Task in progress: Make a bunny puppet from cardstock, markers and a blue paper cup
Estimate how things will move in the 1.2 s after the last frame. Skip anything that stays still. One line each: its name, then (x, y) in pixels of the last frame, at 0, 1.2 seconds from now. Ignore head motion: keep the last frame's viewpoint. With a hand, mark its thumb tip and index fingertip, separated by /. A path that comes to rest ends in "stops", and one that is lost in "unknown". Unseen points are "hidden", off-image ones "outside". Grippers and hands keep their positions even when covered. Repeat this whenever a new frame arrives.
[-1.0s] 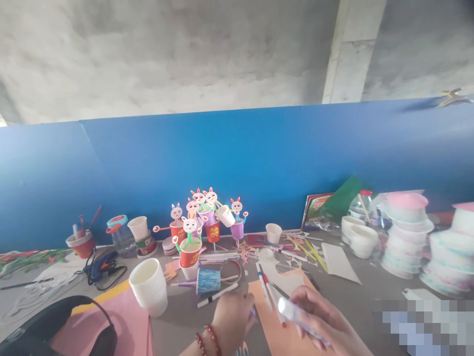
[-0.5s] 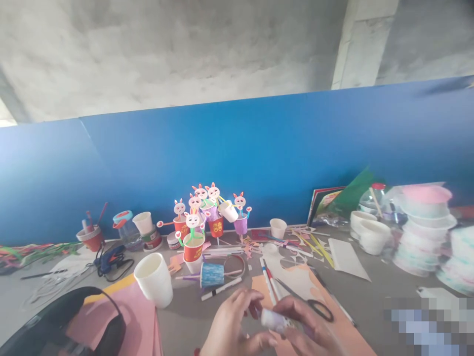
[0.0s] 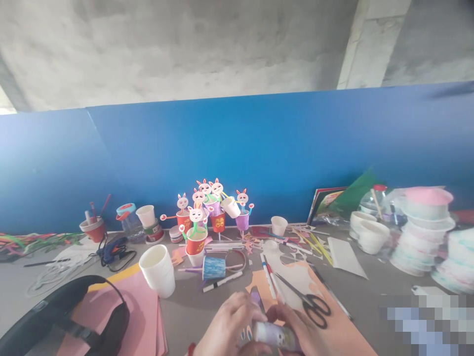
purple glue stick: (274, 335) (284, 304)
round white paper bunny face: (245, 335) (230, 312)
left hand: (272, 353)/(269, 326) (222, 326)/(230, 307)
right hand: (272, 320)/(269, 326) (285, 299)/(282, 297)

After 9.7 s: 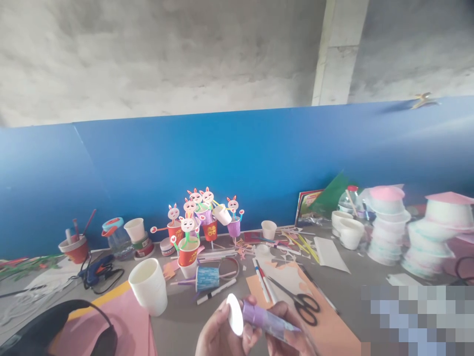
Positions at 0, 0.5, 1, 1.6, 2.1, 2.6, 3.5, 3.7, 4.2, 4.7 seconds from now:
purple glue stick: hidden (259, 308) (244, 265) stops
purple glue cap: hidden (255, 295) (244, 255) stops
round white paper bunny face: (235, 314) (222, 295) (220, 297) (219, 300) (216, 300) (217, 299) (238, 323) stops
small paper bunny ear: hidden (237, 339) (237, 339) (237, 339) hidden hidden (243, 300) stops
left hand: (234, 304)/(239, 302) (217, 290)/(232, 281) unknown

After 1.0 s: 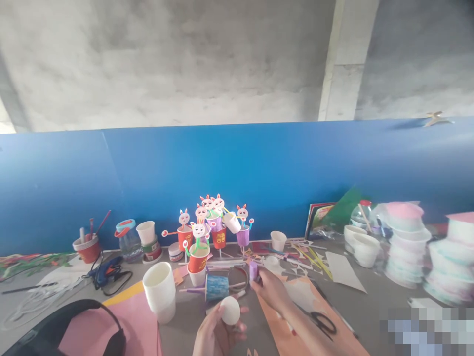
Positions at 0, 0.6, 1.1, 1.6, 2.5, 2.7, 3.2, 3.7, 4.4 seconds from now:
round white paper bunny face: (234, 307) (231, 311) (228, 310) (228, 310) (250, 338) stops
small paper bunny ear: (249, 352) (249, 352) hidden hidden (256, 313) stops
right hand: (255, 281)/(253, 280) (266, 307)/(260, 307) outside/(248, 353) outside/(249, 353) (256, 306)/(259, 311) (254, 309)/(257, 314) stops

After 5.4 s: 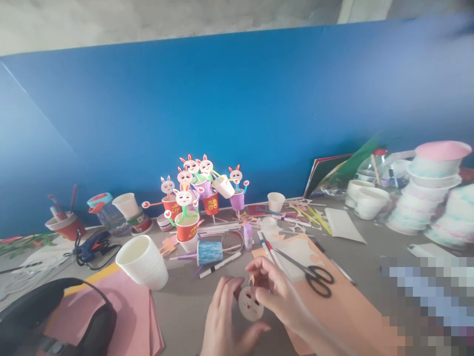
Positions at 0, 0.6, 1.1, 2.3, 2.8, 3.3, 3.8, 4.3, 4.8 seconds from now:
round white paper bunny face: (251, 304) (247, 307) (233, 292) (241, 304) stops
small paper bunny ear: (251, 282) (244, 286) (226, 274) (236, 282) stops
left hand: (263, 317)/(246, 285) (246, 293)/(240, 301) (229, 282)/(225, 290) (238, 290)/(231, 300) stops
right hand: (254, 293)/(248, 275) (253, 284)/(248, 276) (267, 321)/(255, 309) (247, 283)/(251, 276) stops

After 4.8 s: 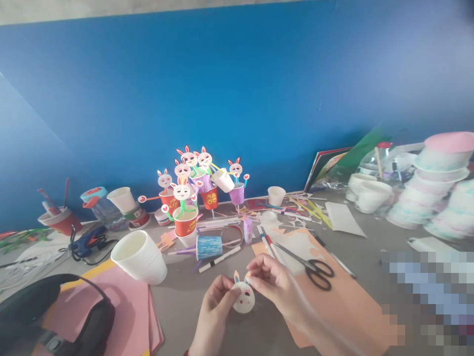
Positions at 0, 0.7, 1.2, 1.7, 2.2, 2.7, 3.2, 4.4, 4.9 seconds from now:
right hand: (247, 276)/(249, 273) (247, 275)/(249, 273) (245, 284)/(247, 274) (246, 284)/(248, 276) (249, 285)/(250, 274) (251, 287)/(249, 272) (251, 286)/(249, 273) (247, 286)/(245, 273) (246, 285)/(245, 271)

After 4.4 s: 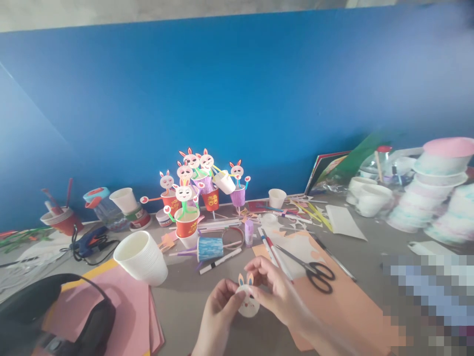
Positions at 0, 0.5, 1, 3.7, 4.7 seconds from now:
round white paper bunny face: (249, 302) (248, 300) (246, 297) (247, 278) (247, 278)
small paper bunny ear: (241, 280) (241, 280) (241, 275) (241, 264) (241, 264)
small paper bunny ear: (250, 281) (250, 280) (250, 277) (248, 262) (248, 262)
left hand: (243, 288)/(239, 298) (244, 287)/(239, 298) (241, 287)/(239, 290) (206, 263)/(202, 252) (204, 252)/(201, 246)
right hand: (249, 288)/(247, 274) (247, 287)/(246, 273) (248, 282)/(254, 288) (255, 266)/(261, 277) (262, 272)/(258, 276)

